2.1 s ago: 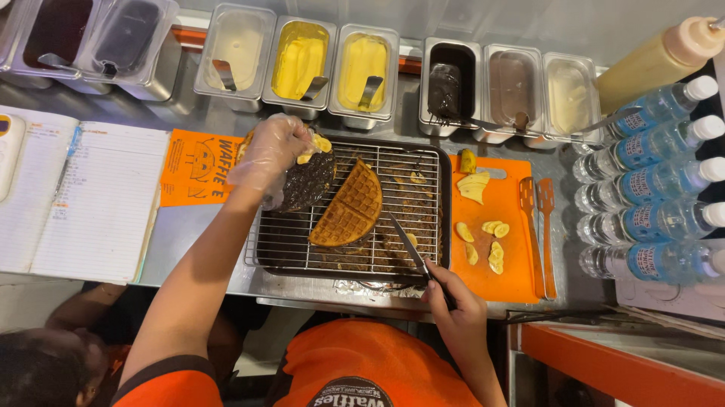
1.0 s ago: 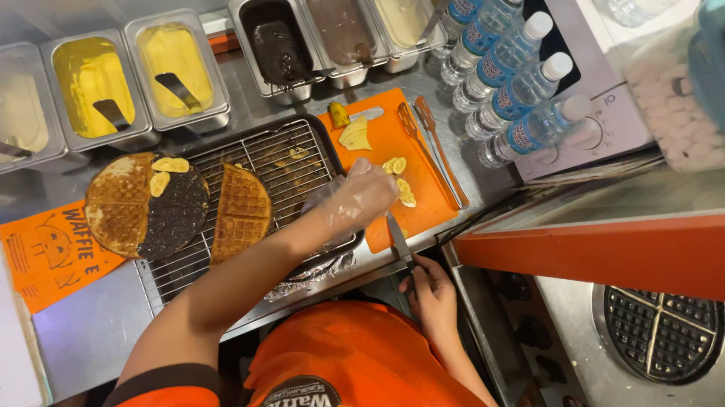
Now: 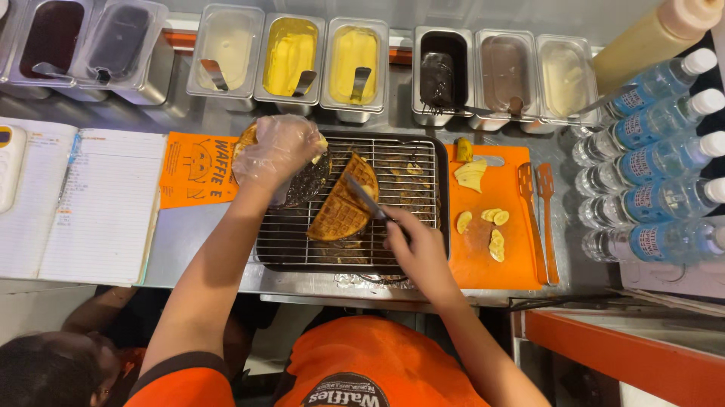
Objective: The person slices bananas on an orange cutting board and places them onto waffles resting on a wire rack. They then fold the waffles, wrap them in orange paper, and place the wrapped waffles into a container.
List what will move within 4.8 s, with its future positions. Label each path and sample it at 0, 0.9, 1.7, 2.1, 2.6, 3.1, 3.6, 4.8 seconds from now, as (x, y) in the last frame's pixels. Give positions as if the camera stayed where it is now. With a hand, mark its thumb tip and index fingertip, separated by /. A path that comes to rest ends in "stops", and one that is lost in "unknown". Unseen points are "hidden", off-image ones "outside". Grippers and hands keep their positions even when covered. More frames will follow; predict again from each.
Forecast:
black-handled knife: (377, 211) (345, 177) (421, 239) (485, 305) (498, 300) (505, 272) (400, 229) (410, 229)
banana slice: (321, 144) (315, 159) stops
banana slice: (497, 240) (497, 240) (497, 240) (497, 240) (499, 251) (387, 168) (292, 161) (285, 169)
left hand: (323, 146)/(313, 142) (306, 146)/(314, 148) (311, 145)/(314, 148) (495, 223)/(475, 240) (497, 237)/(498, 237) (393, 174)/(392, 171) (295, 159)/(291, 150) (273, 138)/(273, 143)
right hand: (390, 228)/(385, 211) (351, 192)/(348, 177) (431, 262)/(429, 242) (492, 332)/(488, 316) (501, 326)/(500, 310) (510, 296)/(510, 280) (414, 244)/(408, 225) (423, 248)/(418, 227)

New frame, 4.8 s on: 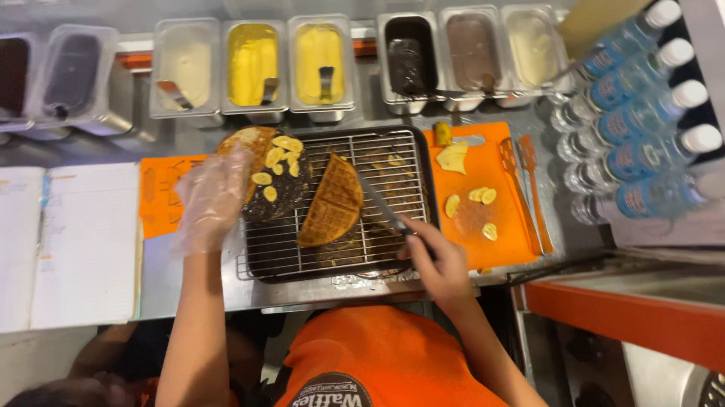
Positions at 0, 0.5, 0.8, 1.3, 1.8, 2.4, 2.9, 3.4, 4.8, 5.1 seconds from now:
black-handled knife: (395, 222) (492, 327) (492, 327) (503, 286) (495, 263) (377, 231) (351, 225) (425, 237) (484, 268) (495, 262)
banana slice: (489, 231) (489, 231) (489, 231) (489, 231) (489, 231) (307, 172) (293, 180) stops
banana slice: (477, 194) (477, 194) (477, 194) (477, 194) (477, 194) (477, 194) (477, 194) (477, 194) (477, 194) (449, 191)
left hand: (242, 152)/(244, 156) (468, 262)/(499, 250) (496, 279)/(503, 276) (503, 217)/(500, 215) (499, 197)/(497, 196) (315, 180)/(307, 190) (285, 165)/(268, 169) (277, 178)/(274, 163) (464, 234)/(467, 218) (495, 207)/(479, 191)
right hand: (410, 239)/(403, 218) (498, 355)/(494, 335) (499, 353)/(493, 334) (512, 309)/(504, 293) (505, 285)/(498, 270) (402, 249)/(387, 234) (374, 241)/(361, 229) (444, 260)/(433, 243) (492, 289)/(489, 273) (502, 286)/(500, 271)

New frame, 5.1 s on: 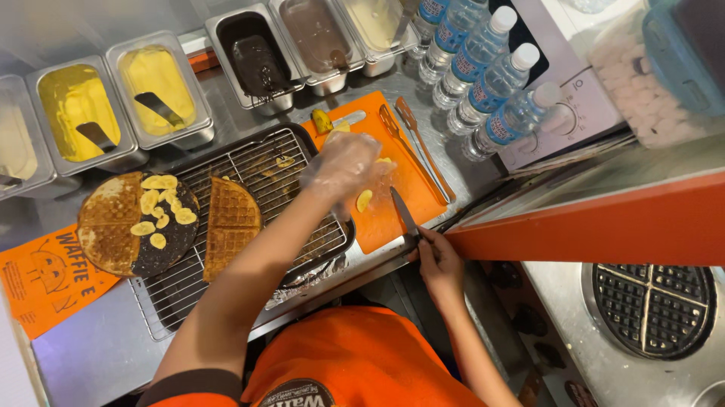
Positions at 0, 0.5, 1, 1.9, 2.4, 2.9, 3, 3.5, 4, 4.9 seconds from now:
black-handled knife: (409, 224) (408, 225) (406, 211) (404, 208) (409, 203) (398, 209) (389, 209) (389, 215) (409, 236) (409, 239)
banana slice: (364, 200) (364, 200) (364, 200) (364, 200) (364, 200) (364, 200) (364, 200) (364, 200) (375, 198) (380, 200)
banana slice: (340, 175) (271, 191) (169, 214) (150, 266) stops
banana slice: (384, 165) (384, 165) (384, 165) (384, 165) (302, 187) (175, 220) (165, 240) (178, 235) stops
left hand: (387, 173)/(369, 163) (385, 174)/(386, 166) (159, 219)/(143, 207) (356, 175)/(359, 168) (378, 177)/(380, 169) (145, 210)/(151, 190) (140, 232)/(147, 219) (145, 222)/(147, 228) (378, 201)/(379, 191) (373, 199)/(379, 184)
right hand: (421, 243)/(416, 230) (421, 243)/(417, 229) (420, 228)/(414, 214) (419, 225)/(410, 214) (425, 216)/(417, 204) (414, 223)/(404, 211) (406, 224)/(394, 211) (404, 230)/(394, 218) (417, 259)/(419, 240) (416, 260)/(417, 240)

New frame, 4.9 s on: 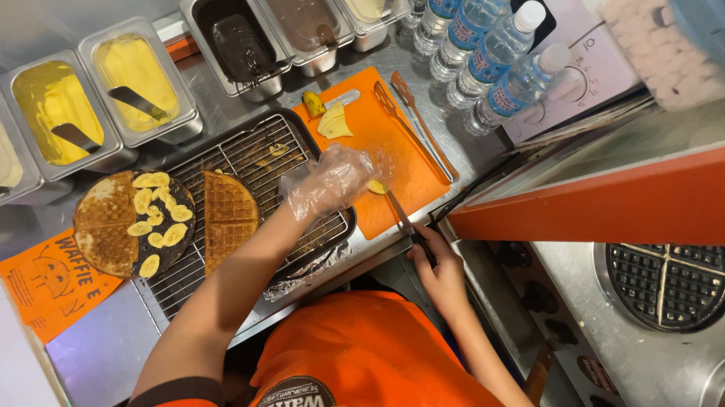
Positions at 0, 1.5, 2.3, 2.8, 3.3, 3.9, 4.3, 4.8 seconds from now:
black-handled knife: (408, 226) (415, 225) (425, 226) (407, 220) (400, 218) (391, 217) (398, 220) (390, 211)
left hand: (369, 186)/(374, 170) (376, 186)/(389, 182) (380, 191)/(371, 185) (367, 198)/(376, 186) stops
right hand: (416, 248)/(416, 226) (425, 249)/(424, 227) (434, 252)/(435, 230) (418, 239)/(416, 218) (414, 237)/(409, 216) (404, 244)/(397, 218) (415, 254)/(410, 224) (404, 239)/(397, 213)

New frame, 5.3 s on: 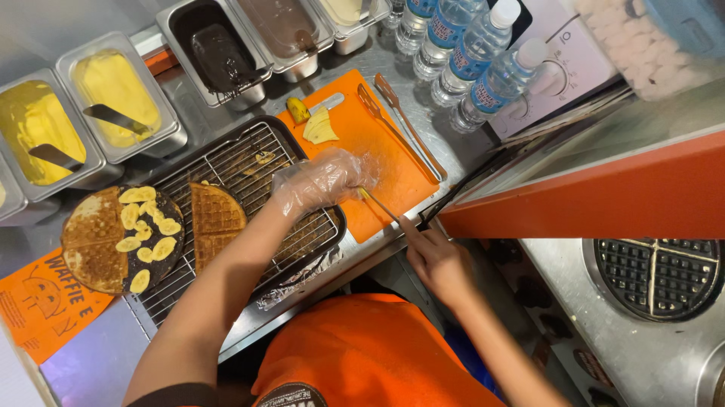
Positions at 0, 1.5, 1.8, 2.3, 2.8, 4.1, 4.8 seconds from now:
black-handled knife: (391, 215) (390, 206) (395, 217) (404, 220) (397, 214) (172, 273) (144, 277)
banana slice: (362, 193) (365, 190) (365, 190) (366, 176) (327, 162) hidden hidden
left hand: (359, 199)/(371, 187) (362, 198)/(369, 185) (364, 197)/(368, 183) (368, 187)/(362, 180) (316, 157)/(320, 146) (122, 261)/(121, 267) (115, 267)/(102, 272)
right hand: (412, 248)/(403, 218) (406, 232)/(397, 204) (414, 247)/(407, 219) (420, 246)/(419, 222) (414, 245)/(412, 219) (209, 280)/(180, 265) (183, 286)/(151, 271)

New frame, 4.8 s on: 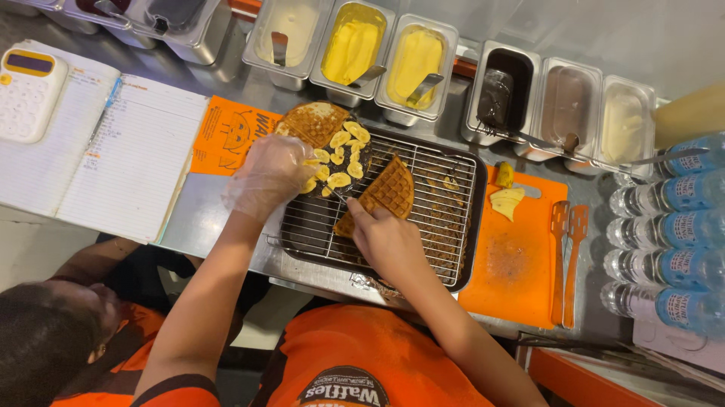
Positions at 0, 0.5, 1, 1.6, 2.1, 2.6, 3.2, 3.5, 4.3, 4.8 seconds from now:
black-handled knife: (343, 199) (373, 201) (367, 196) (379, 195) (377, 162) (373, 156) (372, 152) (372, 150) (383, 159) (385, 157)
left hand: (318, 169)/(305, 163) (338, 164)/(330, 164) (332, 167)/(326, 159) (342, 146)/(337, 145) (330, 130)/(322, 144) (330, 147)/(320, 171) (317, 144)/(308, 159) (286, 136)/(278, 147) (275, 137)/(267, 132) (293, 130)/(280, 122)
right hand: (358, 229)/(351, 199) (392, 234)/(384, 204) (382, 227)/(376, 198) (397, 226)/(390, 200) (392, 196)/(388, 168) (385, 181)/(382, 156) (384, 182)/(380, 154) (386, 181)/(382, 151) (398, 192)/(396, 162) (398, 194)/(396, 165)

